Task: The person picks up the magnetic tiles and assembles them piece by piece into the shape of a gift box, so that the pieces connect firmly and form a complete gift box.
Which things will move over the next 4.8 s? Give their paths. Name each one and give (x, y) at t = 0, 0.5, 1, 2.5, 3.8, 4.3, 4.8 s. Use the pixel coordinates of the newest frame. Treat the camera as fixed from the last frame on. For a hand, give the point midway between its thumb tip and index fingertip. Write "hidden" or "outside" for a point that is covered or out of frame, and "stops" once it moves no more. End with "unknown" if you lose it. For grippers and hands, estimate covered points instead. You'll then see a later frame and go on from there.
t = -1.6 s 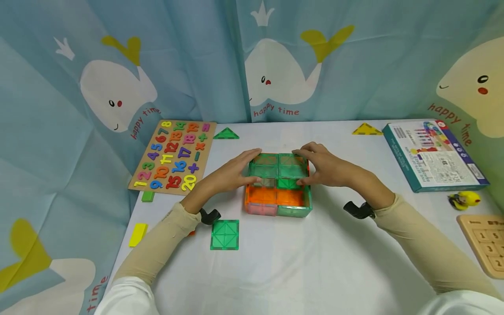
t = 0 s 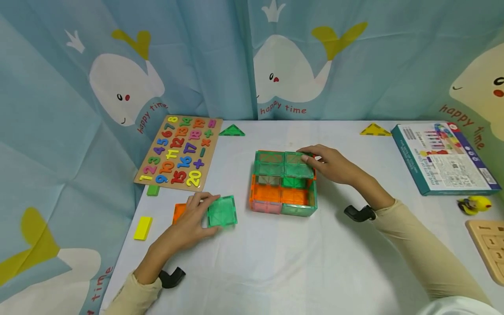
green square magnetic tile: (222, 212) (271, 193) (269, 189) stops
orange square magnetic tile: (182, 214) (182, 214) (182, 214) (189, 216) (301, 192) stops
left hand: (234, 213) (279, 193) (276, 188) (205, 217) (315, 194) (278, 179) (272, 175)
right hand: (311, 156) (311, 156) (310, 156) (312, 155) (311, 155) (314, 155) (332, 142)

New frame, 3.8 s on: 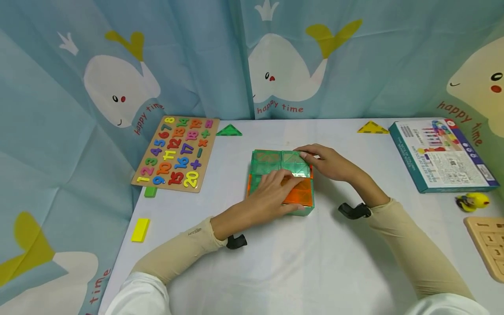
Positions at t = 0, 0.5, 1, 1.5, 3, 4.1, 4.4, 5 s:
yellow triangular magnetic tile: (373, 129) (373, 129) (373, 129) (367, 127) (301, 170) stops
left hand: (312, 194) (275, 179) (269, 175) (267, 174) (268, 175) (268, 174) (262, 164) (235, 127)
right hand: (308, 154) (311, 154) (329, 140) (382, 124) (313, 174) (315, 180) stops

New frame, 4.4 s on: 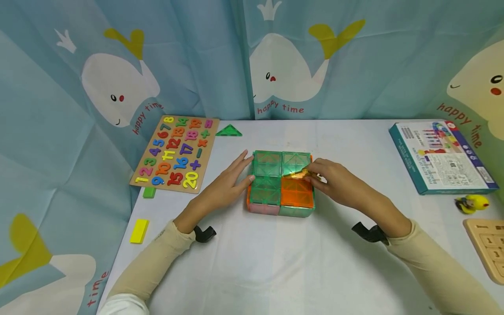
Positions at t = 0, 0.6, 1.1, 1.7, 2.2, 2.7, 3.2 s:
green triangular magnetic tile: (229, 131) (230, 131) (232, 131) (231, 147) (259, 173) (265, 171) hidden
left hand: (263, 165) (235, 127) (238, 131) (237, 150) (264, 174) (272, 172) unknown

